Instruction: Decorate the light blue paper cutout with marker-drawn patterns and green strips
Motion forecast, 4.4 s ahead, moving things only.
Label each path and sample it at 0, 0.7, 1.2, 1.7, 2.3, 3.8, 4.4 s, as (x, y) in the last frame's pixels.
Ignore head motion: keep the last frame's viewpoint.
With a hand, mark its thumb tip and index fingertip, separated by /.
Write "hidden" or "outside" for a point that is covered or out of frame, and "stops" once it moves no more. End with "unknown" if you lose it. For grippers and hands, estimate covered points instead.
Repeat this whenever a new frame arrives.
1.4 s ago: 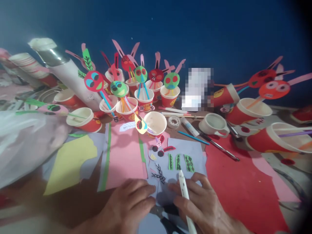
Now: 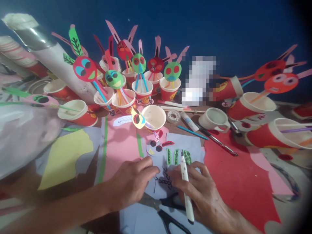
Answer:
white marker pen: (187, 187) (190, 184) (192, 182) (195, 172) (189, 173) (174, 189) (191, 184)
light blue cutout with black branch pattern: (166, 174) (166, 174) (169, 175) (178, 172) (168, 174) (161, 169) (167, 174)
light blue cutout with black branch pattern: (162, 182) (162, 182) (167, 183) (168, 172) (160, 178) (156, 171) (157, 170)
left hand: (146, 172)/(159, 174) (149, 177)/(150, 184) (156, 177)/(158, 184) (163, 189)/(174, 187) (156, 190)/(157, 189) (152, 192)/(159, 188) (155, 189)/(161, 187)
right hand: (185, 185)/(174, 187) (182, 182)/(176, 183) (181, 182)/(178, 182) (187, 174)/(182, 172) (177, 175)/(177, 172) (172, 187)/(161, 180) (187, 181)/(176, 177)

